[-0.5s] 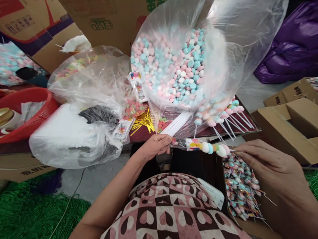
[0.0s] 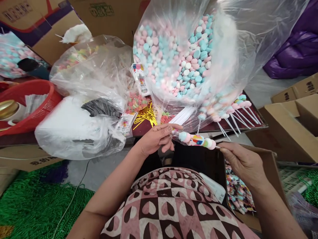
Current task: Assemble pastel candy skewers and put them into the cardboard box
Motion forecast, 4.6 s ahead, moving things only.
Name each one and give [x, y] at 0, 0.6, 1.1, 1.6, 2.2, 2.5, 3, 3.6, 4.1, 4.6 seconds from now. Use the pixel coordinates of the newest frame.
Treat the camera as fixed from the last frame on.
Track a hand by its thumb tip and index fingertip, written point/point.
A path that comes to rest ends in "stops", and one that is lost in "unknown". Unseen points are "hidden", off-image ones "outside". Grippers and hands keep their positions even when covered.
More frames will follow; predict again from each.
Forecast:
pastel candy skewer: [198, 141] [184, 127] [177, 124] [169, 122] [160, 121] [158, 125] [154, 121] [154, 127] [147, 126] [147, 127]
clear printed candy wrapper: [189, 139] [172, 120] [168, 116] [164, 117] [153, 115] [151, 119] [149, 117] [149, 123] [143, 121] [143, 123]
left hand: [173, 126]/[183, 129] [167, 112]/[176, 114] [179, 115]/[180, 115] [175, 117]/[180, 119] [156, 111]/[159, 101] [158, 112]/[161, 108] [166, 121]/[168, 121] [154, 115]/[156, 113] [155, 130]/[162, 121] [152, 119]/[152, 129]
right hand: [221, 148]/[216, 148] [201, 141]/[198, 139] [193, 141]/[188, 141] [184, 138]/[178, 138] [185, 140]/[181, 134] [184, 141]/[178, 140] [174, 140]/[172, 139] [174, 144]/[172, 144] [165, 144]/[164, 152] [169, 144]/[166, 144]

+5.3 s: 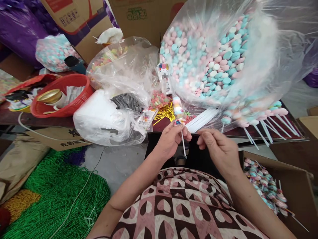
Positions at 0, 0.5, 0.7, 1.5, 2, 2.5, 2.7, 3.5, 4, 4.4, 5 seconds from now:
pastel candy skewer: [179, 114] [189, 120] [193, 120] [199, 126] [197, 124] [193, 123] [193, 124] [191, 124] stops
clear printed candy wrapper: [178, 110] [189, 117] [194, 117] [201, 123] [199, 122] [194, 121] [194, 122] [192, 121] stops
left hand: [186, 124]/[185, 129] [192, 133]/[192, 134] [192, 133]/[189, 133] [196, 134]/[191, 137] [193, 132]/[192, 138] [194, 132]/[190, 135] [194, 133]/[191, 134] [190, 132]/[189, 132] [189, 131]/[186, 131] stops
right hand: [199, 134]/[194, 135] [195, 130]/[191, 129] [196, 132]/[193, 134] [200, 138]/[197, 140] [201, 136]/[200, 132] [197, 133]/[195, 133] [198, 134]/[196, 134] [195, 135]/[194, 134] stops

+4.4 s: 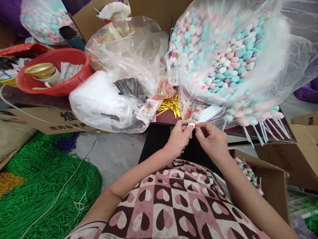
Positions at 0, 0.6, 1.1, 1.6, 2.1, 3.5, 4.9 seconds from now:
pastel candy skewer: [195, 116] [196, 116] [196, 119] [199, 120] [202, 121] [195, 115] [187, 109]
clear printed candy wrapper: [196, 114] [197, 114] [197, 117] [201, 118] [204, 119] [196, 113] [185, 106]
left hand: [194, 124]/[191, 123] [196, 124]/[192, 123] [192, 126]/[189, 121] [196, 129]/[195, 127] [197, 128]/[196, 130] [194, 130]/[195, 119] [191, 123]/[186, 117]
right hand: [197, 127]/[195, 127] [198, 127]/[196, 128] [194, 132]/[194, 134] [197, 134]/[196, 136] [199, 135]/[198, 137] [198, 130]/[195, 129] [191, 135]/[185, 132]

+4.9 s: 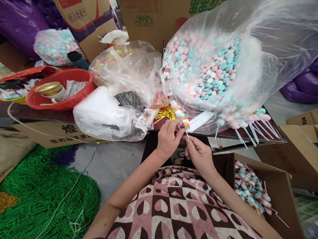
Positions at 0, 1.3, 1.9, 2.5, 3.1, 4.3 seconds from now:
pastel candy skewer: [180, 116] [176, 122] [175, 126] [175, 128] [177, 128] [184, 117]
clear printed candy wrapper: [179, 114] [174, 119] [173, 123] [173, 125] [175, 126] [182, 114]
left hand: [185, 128]/[181, 124] [179, 116]/[179, 115] [177, 121]/[178, 115] [176, 124]/[179, 118] [178, 124]/[180, 118] [189, 128]/[192, 130]
right hand: [186, 140]/[181, 138] [191, 138]/[185, 135] [189, 138]/[186, 133] [190, 139]/[188, 136] [196, 137]/[190, 133] [192, 140]/[186, 142]

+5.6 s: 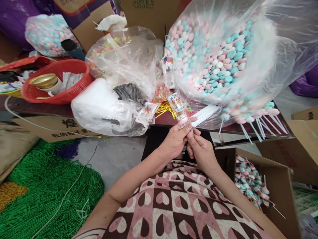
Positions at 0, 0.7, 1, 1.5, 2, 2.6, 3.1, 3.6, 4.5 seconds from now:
pastel candy skewer: [180, 113] [206, 125] [199, 120] [152, 102] [154, 103] [172, 103] [179, 104] [192, 113] [184, 105]
clear printed candy wrapper: [178, 109] [209, 121] [202, 117] [152, 100] [154, 100] [172, 101] [180, 102] [194, 110] [186, 103]
gold twist tie: hidden hidden hidden hidden [179, 105] [176, 115] [173, 116] [181, 124] [177, 116]
left hand: [195, 123]/[197, 122] [205, 134]/[200, 141] [190, 127]/[189, 131] [155, 106]/[158, 114] [156, 108]/[158, 115] [170, 109]/[171, 118] [172, 111]/[173, 121] [182, 122]/[177, 132] unknown
right hand: [187, 134]/[189, 148] [200, 123]/[193, 119] [190, 117]/[191, 114] [172, 108]/[175, 108] [180, 104]/[179, 107] [178, 115]/[177, 116] [174, 114]/[176, 119] [180, 121]/[179, 121] [178, 116]/[179, 120]

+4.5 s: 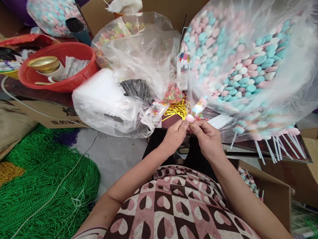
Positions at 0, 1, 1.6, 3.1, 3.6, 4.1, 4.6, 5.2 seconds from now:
pastel candy skewer: [196, 111] [193, 112] [200, 124] [272, 192] hidden hidden hidden hidden
clear printed candy wrapper: [198, 108] [194, 109] [200, 123] [270, 189] hidden hidden hidden hidden
clear printed candy wrapper: hidden hidden hidden hidden hidden [156, 113] [161, 110] [191, 132]
right hand: [190, 124]/[190, 128] [195, 125]/[193, 126] [207, 122]/[206, 125] [287, 204]/[280, 203] [228, 161]/[224, 155] [213, 159]/[209, 154] [209, 152]/[203, 149] [199, 134]/[199, 134]

